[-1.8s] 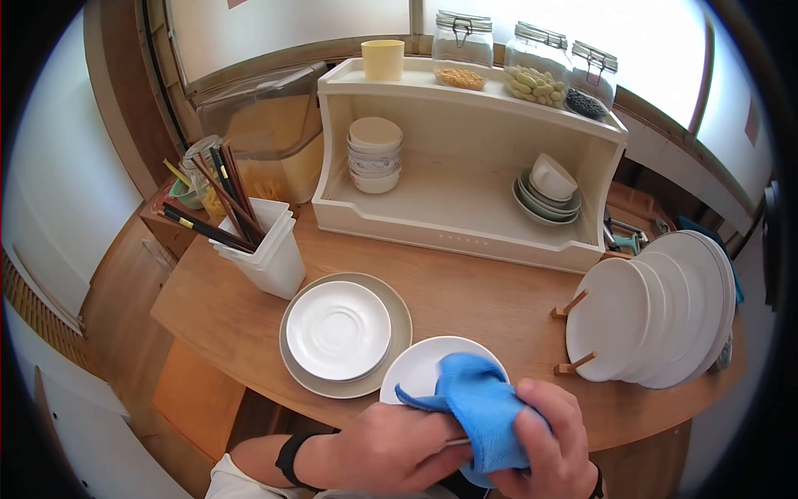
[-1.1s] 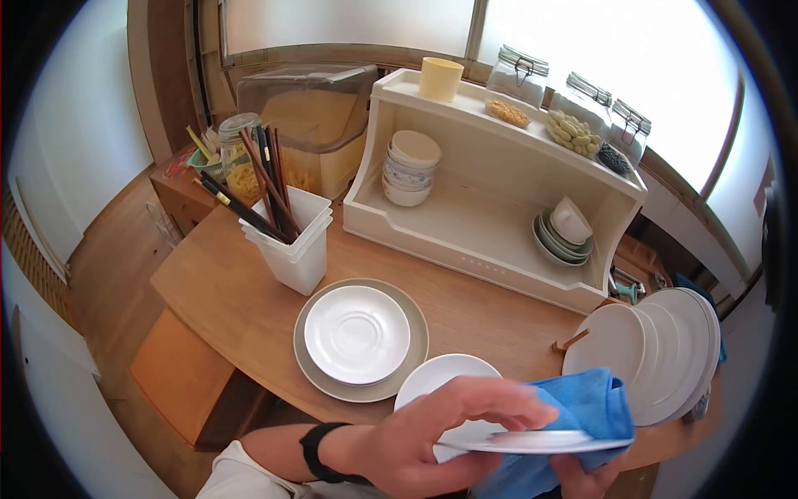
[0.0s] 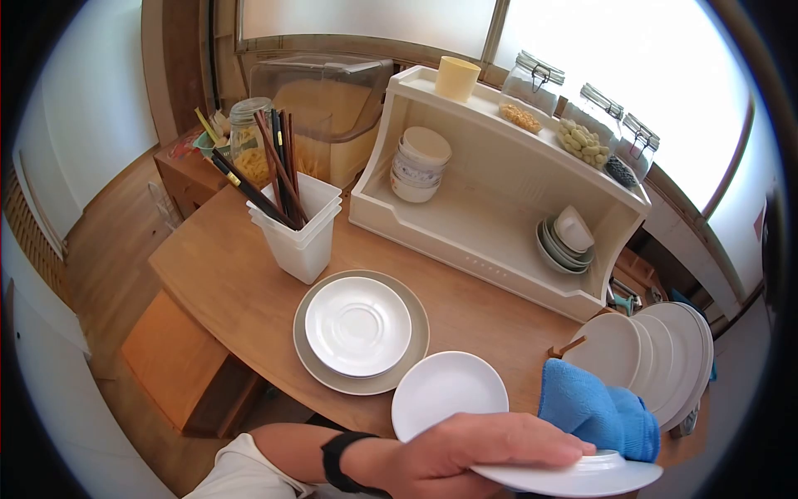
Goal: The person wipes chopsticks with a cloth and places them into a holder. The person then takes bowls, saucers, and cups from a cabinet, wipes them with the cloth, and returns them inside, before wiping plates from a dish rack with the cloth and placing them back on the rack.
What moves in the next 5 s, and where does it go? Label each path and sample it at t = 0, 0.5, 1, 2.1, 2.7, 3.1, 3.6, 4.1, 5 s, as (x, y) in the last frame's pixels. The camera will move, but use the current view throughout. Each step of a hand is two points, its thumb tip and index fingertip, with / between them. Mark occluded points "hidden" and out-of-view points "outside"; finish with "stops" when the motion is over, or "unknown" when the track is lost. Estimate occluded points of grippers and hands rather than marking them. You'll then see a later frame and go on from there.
blue cloth: (596, 414) (588, 409) (594, 411) (569, 396) (529, 392) (541, 402) (561, 390) (555, 439) (543, 437)
small plate with striped rim: (569, 474) (571, 460) (573, 458) (568, 469) (534, 373) (533, 383) (519, 406) (343, 302) (350, 313)
left hand: (515, 484)/(567, 464) (526, 482)/(577, 453) (519, 484)/(567, 458) (529, 479)/(568, 436) (494, 392)/(516, 353) (494, 399)/(512, 367) (479, 413)/(502, 385) (292, 271)/(305, 260) (322, 279)/(325, 276)
right hand: (557, 458)/(575, 409) (601, 433)/(586, 407) (567, 453)/(590, 424) (518, 456)/(537, 417) (506, 450)/(504, 433) (508, 440)/(514, 414) (526, 426)/(542, 397) (574, 463)/(596, 450) (561, 452)/(575, 438)

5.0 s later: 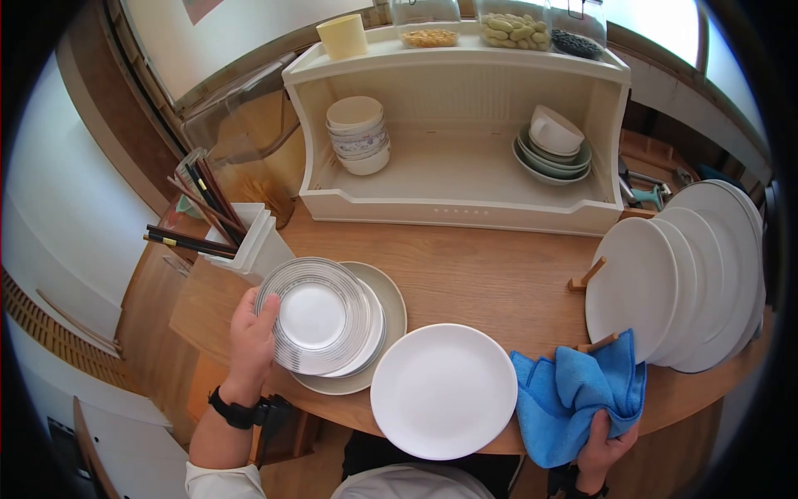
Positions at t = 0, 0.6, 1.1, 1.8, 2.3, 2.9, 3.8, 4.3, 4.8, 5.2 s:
blue cloth: (579, 397) (576, 399) (576, 397) (524, 385) (526, 386) (468, 455) (480, 420) (432, 384) (486, 378) (496, 384)
small plate with striped rim: (313, 316) (326, 323) stops
flat white plate: (444, 390) (444, 390) (444, 390) (444, 390) (433, 390) (440, 480) (453, 454) (504, 445) (490, 423) (491, 431)
left hand: (272, 295)/(280, 289) (290, 304)/(291, 292) (288, 313)/(281, 296) (397, 420)/(381, 375) (369, 412)/(360, 365) outside/(440, 474) (374, 465)/(421, 418) outside/(319, 466) outside/(392, 436) outside/(363, 447)
right hand: (603, 413)/(619, 392) (600, 414)/(619, 391) (599, 416)/(617, 392) (511, 426)/(527, 390) (521, 422)/(525, 399) outside/(443, 413) outside/(533, 422) (482, 451)/(490, 392) (538, 451)/(579, 382) (550, 475)/(522, 381)

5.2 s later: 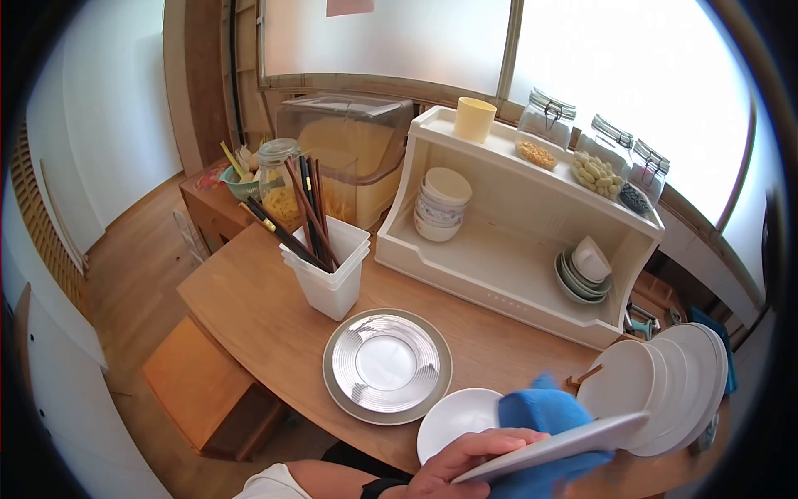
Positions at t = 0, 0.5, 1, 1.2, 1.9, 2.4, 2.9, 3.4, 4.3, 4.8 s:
blue cloth: (546, 424) (550, 421) (537, 427) (549, 434) (580, 432) (528, 494) (547, 483) (542, 479) (536, 475) (535, 490)
flat white plate: (552, 448) (557, 448) (553, 453) (554, 473) (557, 457) (525, 459) (371, 354) (384, 355) stops
left hand: (479, 491)/(520, 441) (482, 485)/(520, 447) (493, 497)/(517, 452) (494, 487)/(536, 444) (495, 475)/(528, 452) (453, 470)/(474, 427) (324, 338)/(329, 320) (345, 337)/(348, 321) (351, 343)/(347, 334) (403, 464)/(401, 458)
right hand: (581, 479)/(557, 426) (546, 482)/(564, 440) (549, 479)/(564, 439) (549, 479)/(556, 442) (556, 489)/(594, 451) outside/(562, 458) (588, 483)/(604, 464) (581, 477)/(599, 461) (570, 474)/(588, 457) (585, 473)/(588, 456)

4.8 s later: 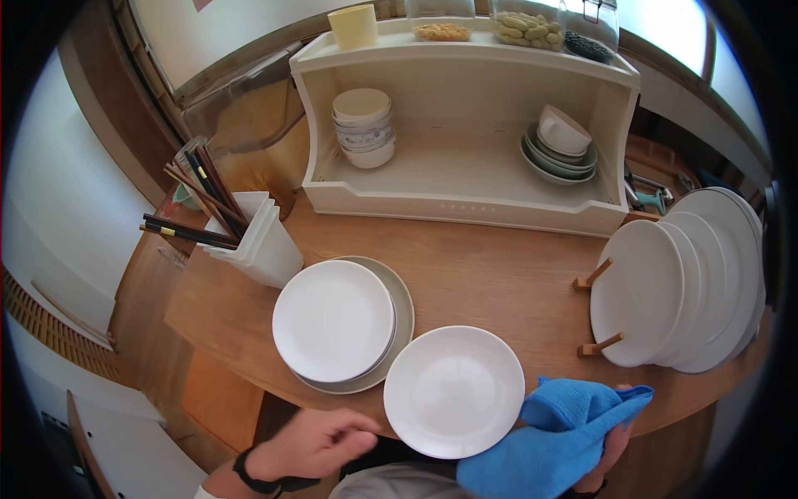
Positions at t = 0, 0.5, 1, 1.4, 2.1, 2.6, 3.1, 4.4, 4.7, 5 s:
blue cloth: (557, 437) (505, 411) (507, 410) (576, 403) (482, 425) (551, 399) (596, 401) (588, 407) (604, 447) (568, 398)
glossy off-white plate: (454, 392) (449, 390) (449, 391) (436, 402) (451, 474) (469, 461) (513, 473) (523, 473) outside (513, 478)
left hand: (367, 440)/(372, 430) (408, 424)/(395, 382) (403, 425)/(392, 376) (378, 428)/(379, 372) (415, 494)/(465, 463) (358, 497)/(400, 458) outside/(446, 495) outside/(444, 451) outside/(455, 469) outside/(434, 465)
right hand: (614, 412)/(619, 382) (506, 439)/(548, 378) (511, 438)/(550, 380) (581, 430)/(608, 377) (501, 460)/(524, 392) (533, 458)/(548, 400) (567, 456)/(604, 399) (559, 486)/(523, 418) (550, 477)/(584, 380) (668, 366)/(649, 282)

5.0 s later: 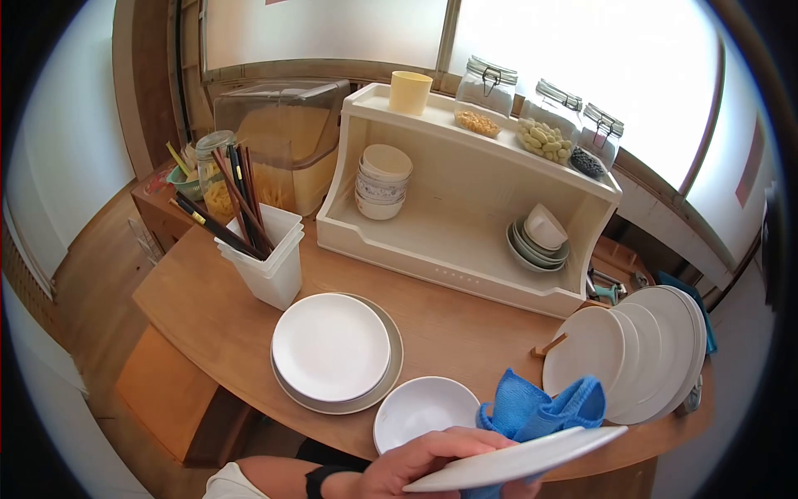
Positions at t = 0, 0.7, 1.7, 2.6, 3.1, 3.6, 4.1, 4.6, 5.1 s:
blue cloth: (544, 412) (524, 398) (481, 388) (477, 370) (543, 367) (561, 462) (543, 451) (527, 446) (526, 447)
glossy off-white plate: (517, 459) (481, 439) (450, 396) (409, 383) (379, 401) (298, 335) (326, 334) (323, 335) (332, 348)
left hand: (445, 497)/(472, 446) (418, 480)/(447, 421) (390, 403)/(423, 374) (313, 408)/(383, 364) (278, 400)/(323, 347) (231, 303)/(265, 291) (275, 299)/(291, 291) (275, 304)/(285, 299) (292, 318)/(301, 304)
right hand: (613, 386)/(600, 340) (514, 468)/(498, 423) (487, 460)/(505, 419) (483, 420)/(489, 406) (560, 396)/(575, 369) (595, 473)/(611, 458) (554, 466)/(571, 451) (537, 461)/(554, 445) (536, 460)/(553, 441)

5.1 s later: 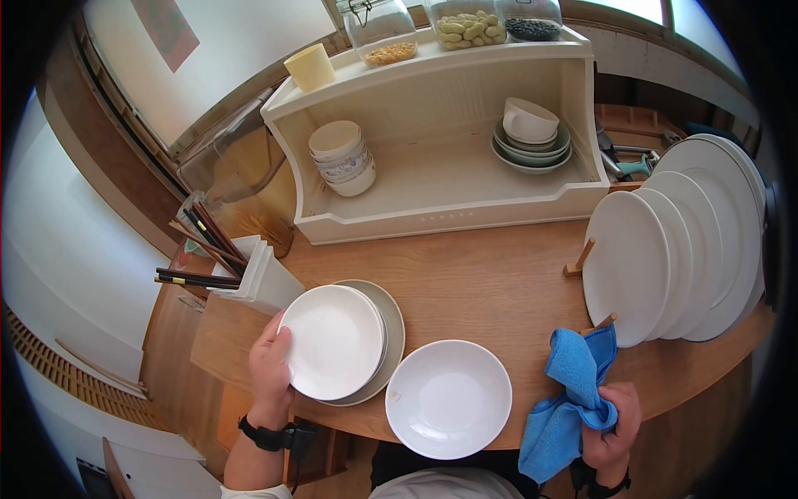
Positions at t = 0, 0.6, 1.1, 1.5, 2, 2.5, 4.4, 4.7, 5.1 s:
blue cloth: (570, 402) (566, 402) (563, 401) (545, 402) (507, 395) (535, 385) (443, 365) (573, 326) (625, 316)
shallow white bowl: (448, 399) (448, 399) (448, 399) (448, 399) (448, 394) (483, 381) (470, 474) (515, 473) (521, 467)
left hand: (285, 327)/(294, 310) (293, 334)/(294, 311) (291, 334)/(286, 309) (363, 443)/(359, 419) (415, 423)/(390, 379) (442, 404)/(420, 361) outside outside/(333, 496) outside
right hand: (587, 415)/(603, 390) (586, 414)/(601, 390) (584, 410)/(599, 388) (566, 410)/(577, 387) (508, 405)/(525, 361) (545, 387)/(551, 354) (511, 440)/(522, 383) (586, 396)/(593, 356) (572, 392)/(576, 354)

